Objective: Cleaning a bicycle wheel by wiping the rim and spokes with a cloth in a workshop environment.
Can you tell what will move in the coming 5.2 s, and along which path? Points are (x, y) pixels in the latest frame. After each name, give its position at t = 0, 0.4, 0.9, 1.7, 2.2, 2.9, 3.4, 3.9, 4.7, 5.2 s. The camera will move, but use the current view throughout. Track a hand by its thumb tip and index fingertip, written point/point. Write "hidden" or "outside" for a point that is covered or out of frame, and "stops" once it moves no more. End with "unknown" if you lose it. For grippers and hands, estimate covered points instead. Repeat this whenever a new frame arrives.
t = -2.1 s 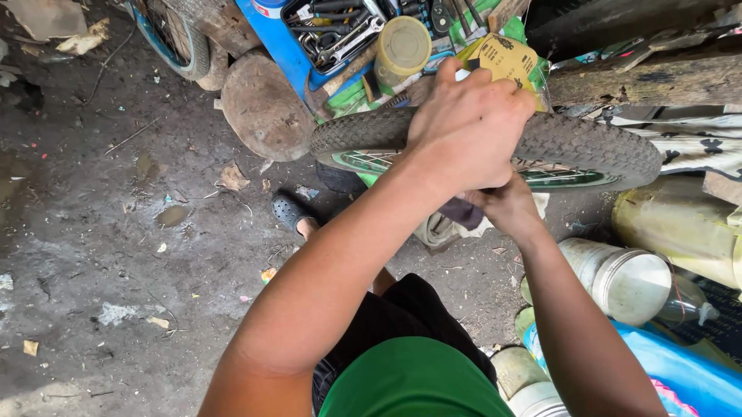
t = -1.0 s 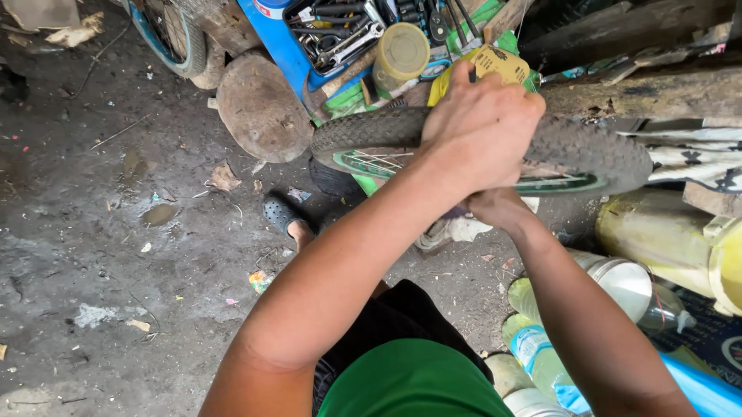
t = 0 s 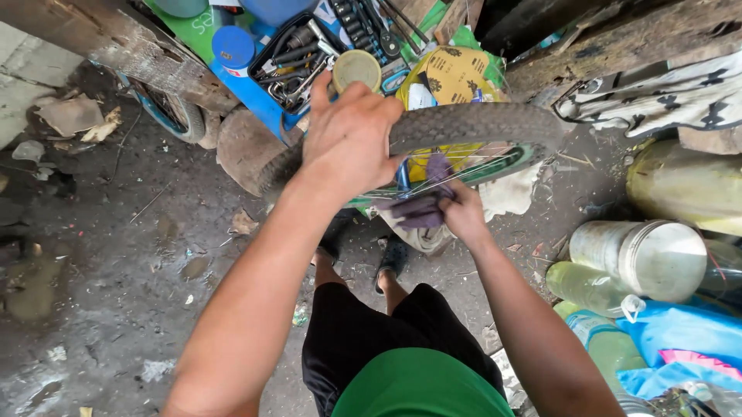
bicycle wheel with green rim: (412, 156) (416, 159) (418, 168) (420, 162) (417, 157) (423, 155) (433, 154) (426, 148) (426, 153) (435, 150)
purple cloth: (427, 199) (486, 237) (410, 216) (419, 221) (418, 211) (422, 204) (419, 196) (424, 196) (428, 194) (469, 218)
left hand: (402, 161)/(394, 125) (408, 166)/(402, 127) (412, 179)/(414, 148) (413, 153)/(431, 135) (404, 154)/(420, 130) (411, 153)/(428, 128) (431, 172)/(412, 79) (314, 181)/(291, 145) (369, 152)/(369, 102) (386, 156)/(388, 105)
right hand: (448, 208)/(436, 191) (487, 254)/(470, 213) (408, 208)/(411, 194) (419, 205)/(435, 207) (411, 202)/(432, 199) (409, 199)/(445, 202) (416, 200)/(429, 181) (425, 205)/(427, 186) (435, 204)/(440, 195) (462, 246)/(461, 207)

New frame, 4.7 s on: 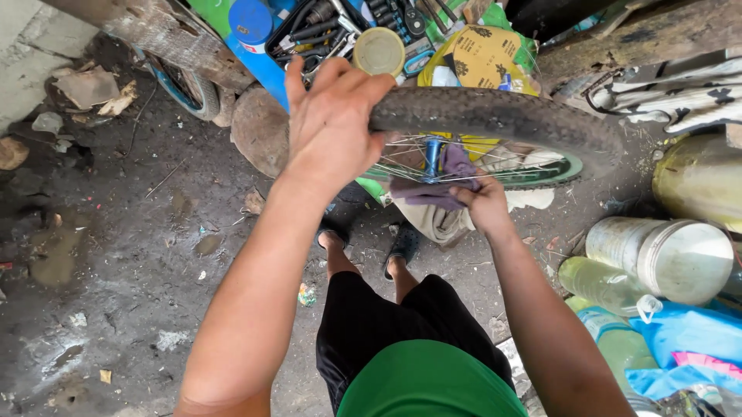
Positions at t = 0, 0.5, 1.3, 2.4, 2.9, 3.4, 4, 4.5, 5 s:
bicycle wheel with green rim: (452, 141) (461, 139) (450, 155) (450, 155) (452, 148) (451, 156) (451, 137) (436, 140) (443, 146)
purple cloth: (446, 182) (491, 211) (438, 191) (442, 195) (439, 188) (438, 193) (440, 179) (426, 187) (422, 198)
left hand: (390, 137)/(394, 83) (408, 143)/(414, 87) (432, 170)/(423, 120) (437, 168)/(428, 122) (430, 162)/(423, 113) (432, 169)/(416, 121) (345, 161)/(328, 110) (437, 156)/(448, 96) (437, 160)/(451, 101)
right hand: (453, 193)/(459, 184) (481, 239)/(483, 199) (450, 190)/(449, 176) (450, 196)/(454, 175) (451, 192)/(445, 174) (441, 194)/(472, 212) (444, 188)/(447, 171) (438, 190)/(435, 178) (426, 187)/(426, 172)

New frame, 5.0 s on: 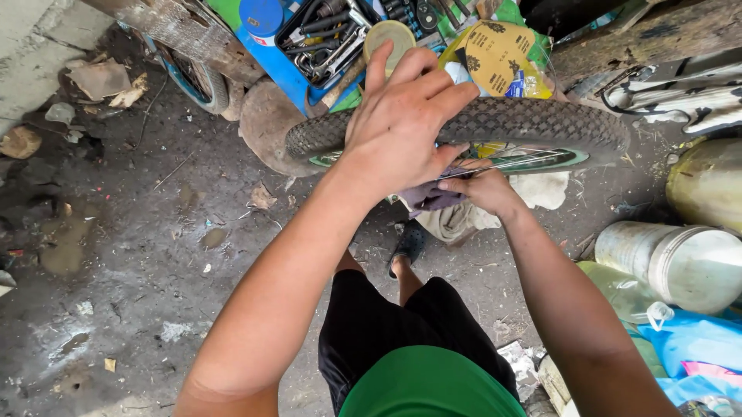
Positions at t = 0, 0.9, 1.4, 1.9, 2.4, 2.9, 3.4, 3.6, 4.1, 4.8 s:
bicycle wheel with green rim: (459, 139) (467, 149) (462, 145) (462, 147) (458, 150) (459, 149) (476, 136) (465, 125) (468, 138) (463, 144)
purple cloth: (434, 195) (451, 204) (455, 203) (446, 197) (443, 205) (440, 203) (451, 179) (444, 184) (462, 187) (444, 182)
left hand: (452, 154)/(470, 91) (489, 163)/(518, 104) (488, 153)/(526, 98) (487, 155)/(507, 99) (482, 158)/(505, 103) (486, 159)/(509, 102) (349, 168)/(333, 86) (357, 134)/(348, 74) (430, 139)/(429, 82) (427, 151)/(433, 97)
right hand: (438, 184)/(438, 169) (449, 197)/(455, 183) (446, 193)/(451, 184) (448, 185)/(458, 191) (442, 189)/(438, 192) (455, 187)/(453, 175) (454, 182)/(464, 166) (457, 181)/(468, 165) (473, 200)/(462, 180) (442, 203)/(445, 174)

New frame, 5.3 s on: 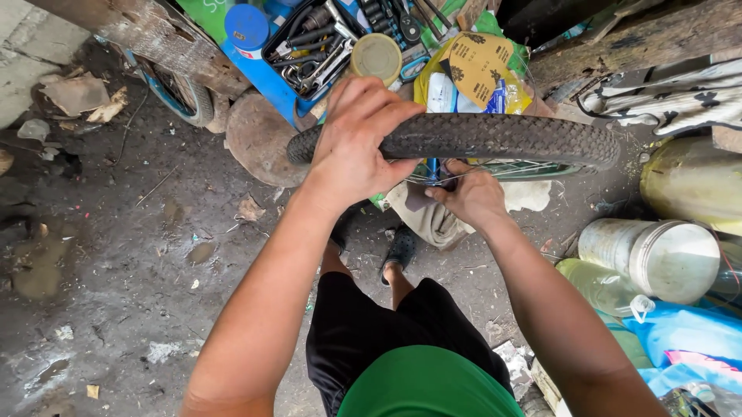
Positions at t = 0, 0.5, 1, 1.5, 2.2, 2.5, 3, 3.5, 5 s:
bicycle wheel with green rim: (452, 148) (456, 149) (458, 139) (453, 130) (410, 106) (402, 106) (397, 102) (397, 103) (499, 187)
purple cloth: (427, 191) (423, 195) (444, 178) (434, 181) (429, 198) (422, 136) (411, 145) (401, 164) (515, 306)
left hand: (421, 155)/(420, 106) (422, 156)/(425, 107) (423, 139)/(425, 91) (423, 120)/(424, 78) (343, 48)/(326, 7) (325, 33)/(303, 1) (320, 20)/outside (316, 27)/(303, 3) (397, 204)/(430, 142)
right hand: (427, 190)/(455, 171) (429, 190)/(432, 172) (437, 188)/(429, 159) (439, 183)/(438, 170) (446, 184)/(443, 171) (402, 146)/(419, 133) (398, 154)/(416, 140) (412, 162)/(405, 159) (529, 287)/(517, 278)

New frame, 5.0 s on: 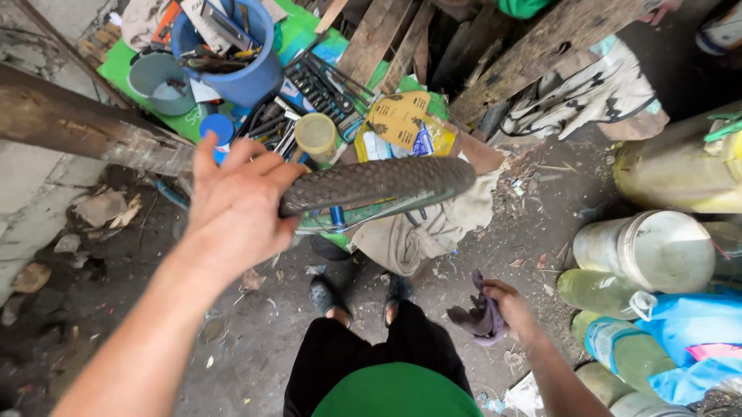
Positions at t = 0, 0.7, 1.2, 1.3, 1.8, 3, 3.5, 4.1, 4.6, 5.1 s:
bicycle wheel with green rim: (371, 197) (321, 211) (274, 200) stops
purple cloth: (479, 313) (446, 324) (358, 264) (338, 247) (308, 227) (308, 227) (312, 233) (333, 241) (314, 230) (323, 229)
left hand: (292, 225)/(304, 174) (254, 211)/(280, 216) (207, 160)/(197, 132) (202, 161)/(192, 133) (203, 169)/(197, 140) (219, 160)/(215, 139) stops
right hand: (486, 291)/(477, 285) (454, 314)/(443, 303) (362, 258)/(363, 246) (338, 246)/(339, 231) (306, 209)/(308, 205) (311, 212)/(314, 210) (313, 217)/(317, 218) (338, 231)/(337, 226) (315, 218)/(320, 215) (323, 219)/(323, 216)

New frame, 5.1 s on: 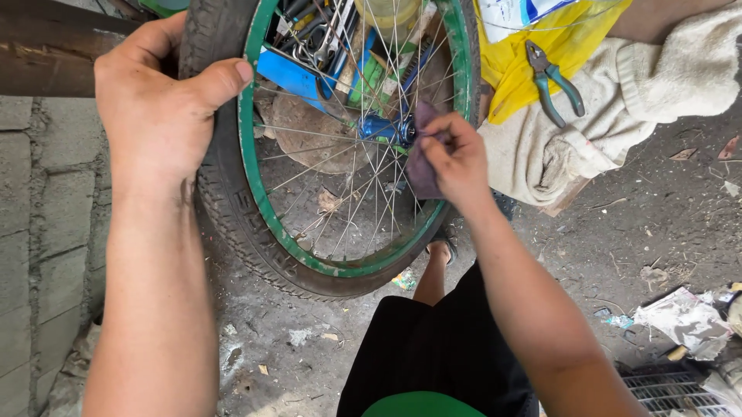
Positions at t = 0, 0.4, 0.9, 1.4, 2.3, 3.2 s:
bicycle wheel with green rim: (350, 125) (343, 123) (334, 130) (352, 135) (481, 37) (249, 296)
purple cloth: (424, 156) (437, 169) (425, 143) (476, 218) (735, 331) (581, 212)
left hand: (244, 69)/(216, 22) (221, 78)/(196, 32) (210, 106)/(184, 67) (278, 128)/(220, 76) (514, 119)/(435, 34) (267, 358)/(252, 350)
right hand: (423, 139)/(424, 135) (436, 152)/(434, 147) (396, 147)/(392, 136) (485, 191)/(476, 189) (734, 293)/(725, 274) (583, 199)/(572, 185)

